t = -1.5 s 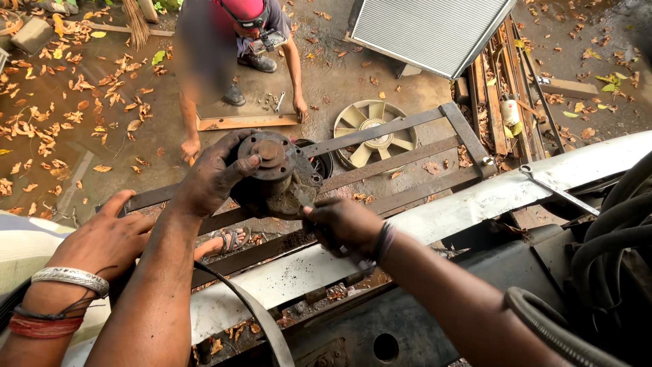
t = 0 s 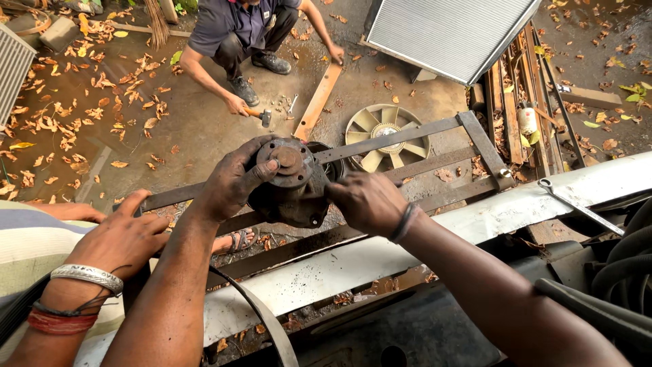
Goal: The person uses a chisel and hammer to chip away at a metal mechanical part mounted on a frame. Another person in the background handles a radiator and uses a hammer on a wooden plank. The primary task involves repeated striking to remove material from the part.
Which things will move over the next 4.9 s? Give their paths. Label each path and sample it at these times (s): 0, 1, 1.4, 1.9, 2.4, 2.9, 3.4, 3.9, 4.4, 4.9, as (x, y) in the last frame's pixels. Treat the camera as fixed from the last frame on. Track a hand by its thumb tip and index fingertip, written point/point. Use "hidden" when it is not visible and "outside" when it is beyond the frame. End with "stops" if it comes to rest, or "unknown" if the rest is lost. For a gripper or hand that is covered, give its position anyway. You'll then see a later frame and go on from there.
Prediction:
flat slotted metal bar (chisel): hidden (370, 193) (366, 193) (360, 192) (355, 192) (356, 197) (352, 204) (347, 240) (340, 238) (324, 244)
right hand: (332, 192)/(336, 196) (338, 196)/(348, 209) (334, 176)/(325, 186) (340, 176)/(338, 179) (336, 188)/(346, 197) (332, 187)/(338, 197) (327, 191)/(334, 201) (320, 194)/(321, 213) (314, 190)/(317, 210) (308, 195)/(303, 212)

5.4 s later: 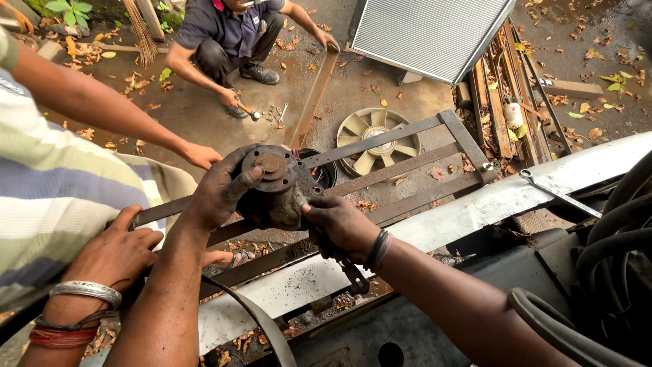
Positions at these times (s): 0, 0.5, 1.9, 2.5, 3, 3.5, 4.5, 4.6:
dark metal water pump with round flange: (275, 189) (272, 188) (273, 188) (273, 196) (273, 196) (273, 197) (270, 205) (270, 206)
flat slotted metal bar (chisel): (334, 248) (330, 239) (353, 188) (347, 189) (340, 186) (339, 190) (336, 198) (337, 203)
left hand: (258, 171)/(267, 153) (256, 172)/(268, 154) (266, 181)/(265, 155) (265, 186)/(264, 159) (264, 189)/(262, 159) (266, 190)/(263, 161) (263, 197)/(262, 161) (261, 199)/(263, 162)
right hand: (305, 206)/(307, 224) (301, 196)/(306, 215) (330, 197)/(321, 198) (328, 203)/(327, 203) (318, 199)/(317, 197) (324, 199)/(322, 195) (314, 210)/(315, 210) (310, 213)/(314, 210)

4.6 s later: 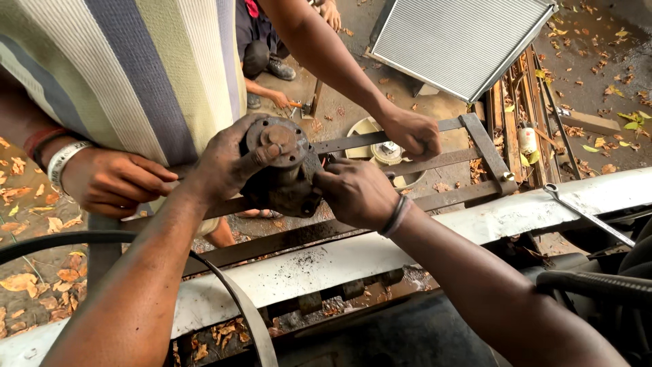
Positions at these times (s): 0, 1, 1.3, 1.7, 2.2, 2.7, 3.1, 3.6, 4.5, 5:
dark metal water pump with round flange: (281, 168) (288, 162) (288, 164) (286, 163) (287, 162) (287, 165) (292, 165) stops
flat slotted metal bar (chisel): (352, 180) (361, 175) (364, 173) (374, 162) (365, 154) (362, 163) (372, 173) (376, 183) (370, 194) (371, 193)
left hand: (276, 152)/(278, 125) (281, 150)/(276, 122) (283, 150)/(276, 122) (284, 153)/(279, 126) (285, 153)/(277, 123) (285, 152)/(278, 123) (286, 151)/(278, 124) (285, 152)/(279, 126) (288, 154)/(278, 128) (293, 154)/(276, 131)
right hand: (322, 188)/(327, 185) (331, 171)/(335, 171) (330, 183)/(337, 180) (340, 163)/(348, 170) (333, 166)/(337, 166) (324, 175)/(336, 179) (335, 172)/(349, 177) (340, 170)/(353, 177) (333, 183)/(347, 184) (341, 175)/(346, 176)

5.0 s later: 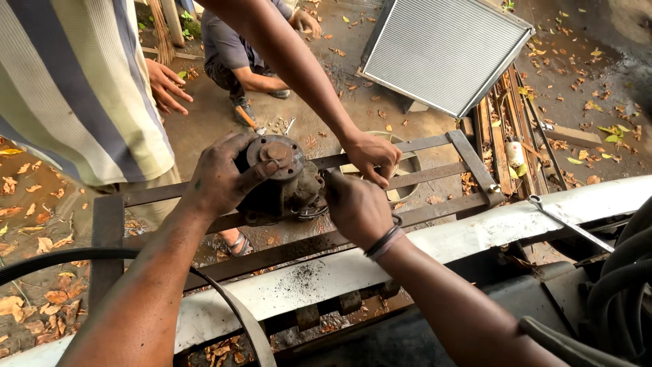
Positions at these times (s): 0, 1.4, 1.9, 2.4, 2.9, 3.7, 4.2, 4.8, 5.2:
flat slotted metal bar (chisel): (359, 203) (362, 195) (362, 192) (366, 192) (377, 180) (357, 187) (357, 190) (359, 201) (362, 208)
right hand: (328, 187)/(334, 187) (326, 186)/(334, 196) (323, 181)/(327, 191) (329, 175)/(331, 189) (340, 162)/(341, 176) (325, 162)/(331, 166) (323, 170)/(327, 176) (324, 183)/(332, 188) (326, 192)/(333, 199)

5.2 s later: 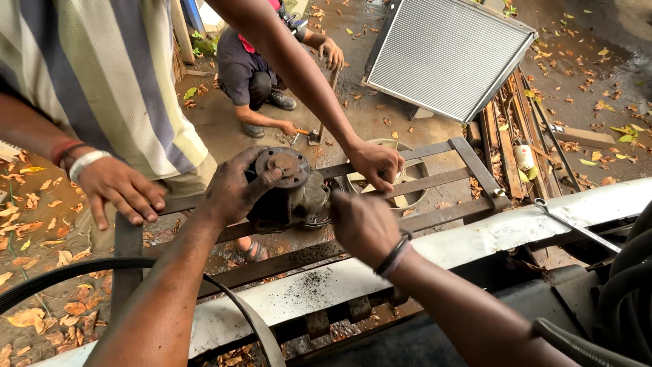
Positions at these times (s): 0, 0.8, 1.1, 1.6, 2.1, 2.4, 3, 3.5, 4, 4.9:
dark metal water pump with round flange: (286, 191) (286, 187) (281, 188) (276, 182) stops
flat slotted metal bar (chisel): (369, 217) (359, 195) (356, 186) (354, 186) (354, 188) (354, 189) (355, 192) (348, 194) (336, 192) (347, 191)
left hand: (281, 175)/(274, 155) (281, 174)/(276, 143) (278, 170)/(275, 144) (271, 166)/(271, 142) (271, 167)/(271, 140) (270, 165)/(270, 140) (270, 163)/(273, 140) (273, 165)/(272, 141) stops
right hand: (333, 202)/(340, 209) (331, 198)/(334, 198) (321, 192)/(316, 195) (316, 192)/(310, 188) (325, 194)/(317, 191) (325, 192)/(321, 192) (325, 190)/(321, 188) (309, 188)/(319, 188) (299, 198)/(303, 193) (307, 191)/(316, 194)

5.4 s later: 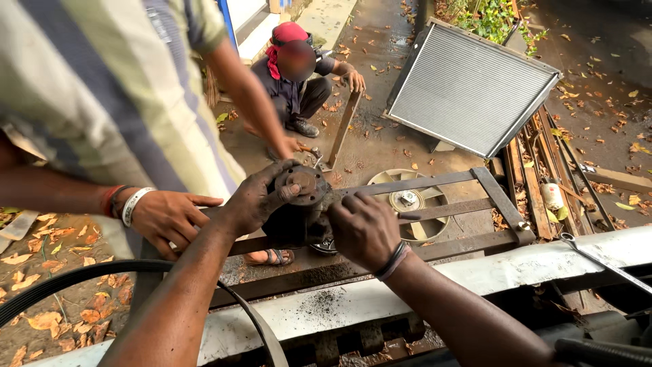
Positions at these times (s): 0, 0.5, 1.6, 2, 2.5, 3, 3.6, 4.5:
flat slotted metal bar (chisel): (375, 215) (371, 221) (368, 219) (376, 217) (385, 215) (380, 209) (375, 203) (369, 189)
right hand: (335, 211)/(338, 217) (333, 224)/(335, 225) (343, 205)/(354, 218) (345, 216)/(347, 219) (346, 201)/(352, 206) (344, 202)/(341, 217) (340, 191)/(346, 194) (337, 200)/(333, 214)

